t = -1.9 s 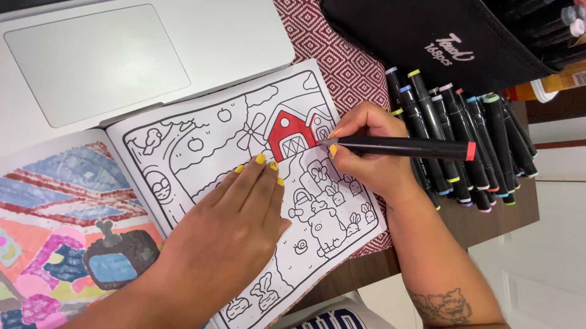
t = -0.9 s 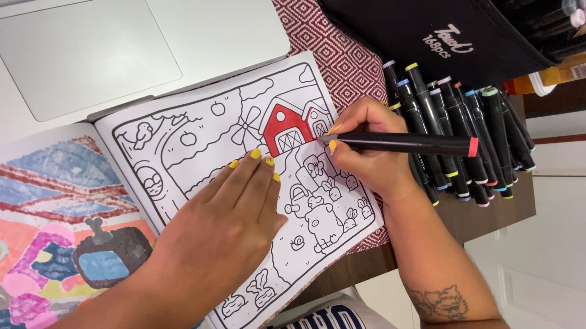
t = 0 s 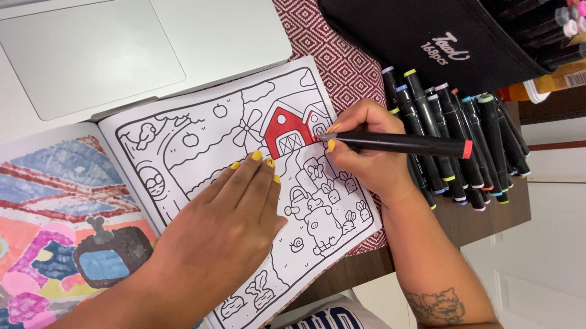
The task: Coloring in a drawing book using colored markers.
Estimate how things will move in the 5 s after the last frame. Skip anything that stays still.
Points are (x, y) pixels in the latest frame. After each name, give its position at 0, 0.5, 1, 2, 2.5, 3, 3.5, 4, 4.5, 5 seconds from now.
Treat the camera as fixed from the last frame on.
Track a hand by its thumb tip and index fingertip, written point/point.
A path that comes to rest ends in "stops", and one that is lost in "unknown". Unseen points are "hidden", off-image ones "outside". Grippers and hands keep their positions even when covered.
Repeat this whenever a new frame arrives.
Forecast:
black marker with red end: (396, 143) (390, 140) (390, 138) (403, 133) (402, 131) (409, 130) (411, 129) (414, 137) (411, 138) (419, 139)
right hand: (333, 143)/(342, 133) (328, 140)/(338, 128) (328, 134)/(340, 124) (339, 126)/(350, 118) (340, 123)/(352, 118) (344, 124)/(356, 121) (345, 127)/(358, 126) (352, 131)/(362, 126) (350, 131)/(361, 126) (358, 128)/(366, 123)

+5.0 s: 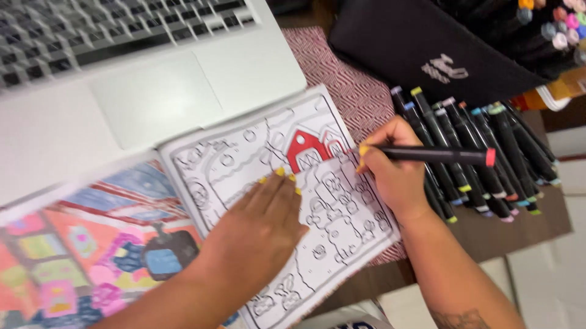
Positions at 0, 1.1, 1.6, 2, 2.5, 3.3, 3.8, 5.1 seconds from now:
black marker with red end: (424, 154) (413, 157) (415, 158) (420, 152) (415, 147) (411, 147) (405, 145) (400, 144)
left hand: (302, 229)/(293, 193) (306, 226)/(298, 186) (306, 224)/(298, 186) (299, 221)/(291, 183) (298, 219)/(288, 181) stops
right hand: (367, 149)/(373, 144) (362, 148)/(368, 142) (363, 143)/(372, 133) (365, 144)/(375, 139) (362, 144)/(371, 139) (359, 143)/(367, 138) (352, 138)/(362, 134) (348, 136)/(357, 130)

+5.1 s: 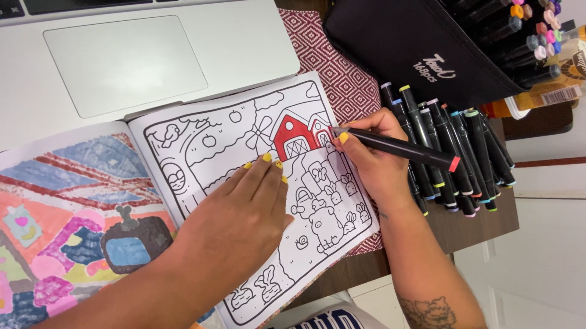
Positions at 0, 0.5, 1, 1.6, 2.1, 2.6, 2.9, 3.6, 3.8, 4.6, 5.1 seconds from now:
black marker with red end: (396, 147) (401, 148) (410, 148) (397, 143) (393, 142) (387, 141) (383, 140) (399, 148) (396, 147) (399, 145) (405, 145)
right hand: (344, 134)/(354, 129) (348, 140)/(358, 135) (354, 137)/(366, 132) (345, 132)/(357, 126) (341, 133)/(351, 125) (336, 130)/(345, 124) (333, 130)/(341, 121) (350, 132)/(361, 127) (346, 133)/(357, 128) (347, 131)/(355, 128) (355, 136)/(363, 134)

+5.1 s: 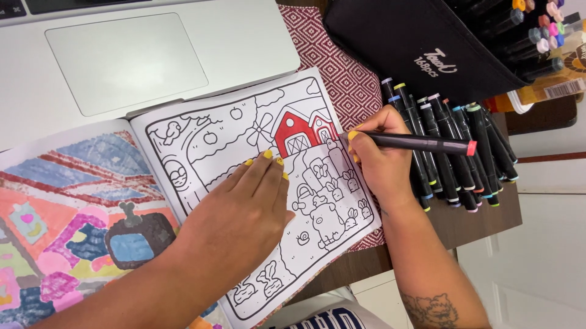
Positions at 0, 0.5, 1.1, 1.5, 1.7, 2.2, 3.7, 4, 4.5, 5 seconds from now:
black marker with red end: (407, 143) (405, 141) (403, 139) (409, 139) (409, 140) (408, 140) (407, 140) (401, 140) (396, 140) (396, 149)

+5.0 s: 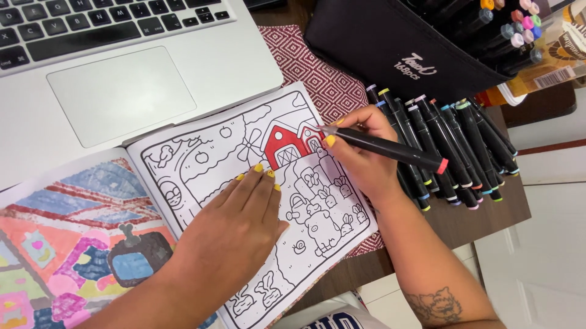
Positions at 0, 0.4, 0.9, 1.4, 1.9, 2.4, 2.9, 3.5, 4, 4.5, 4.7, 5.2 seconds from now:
black marker with red end: (382, 147) (377, 144) (374, 143) (369, 141) (370, 142) (371, 143) (373, 142) (376, 141) (367, 142) stops
right hand: (329, 138)/(343, 127) (324, 139)/(337, 131) (321, 137)/(334, 129) (319, 137)/(329, 129) (322, 142)/(328, 132) (320, 144)/(328, 134) (323, 140)/(331, 130) (323, 134)/(335, 126) (315, 137)/(326, 128) (320, 137)/(332, 128) (317, 140)/(328, 129) (318, 144)/(326, 134)

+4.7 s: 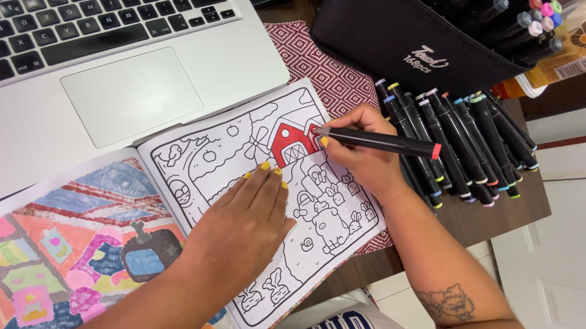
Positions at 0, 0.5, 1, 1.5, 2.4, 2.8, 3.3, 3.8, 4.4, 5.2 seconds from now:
black marker with red end: (376, 141) (377, 143) (378, 141) (377, 143) (379, 142) (378, 141) (380, 143) (380, 143) (390, 141) (382, 146)
right hand: (324, 140)/(335, 129) (325, 145)/(333, 135) (327, 143)/(334, 134) (327, 142)/(335, 133) (327, 145)/(336, 134) (327, 143)/(336, 132) (329, 146)/(337, 138) (329, 148)/(337, 139) (336, 146)/(344, 136) (333, 143)/(341, 132)

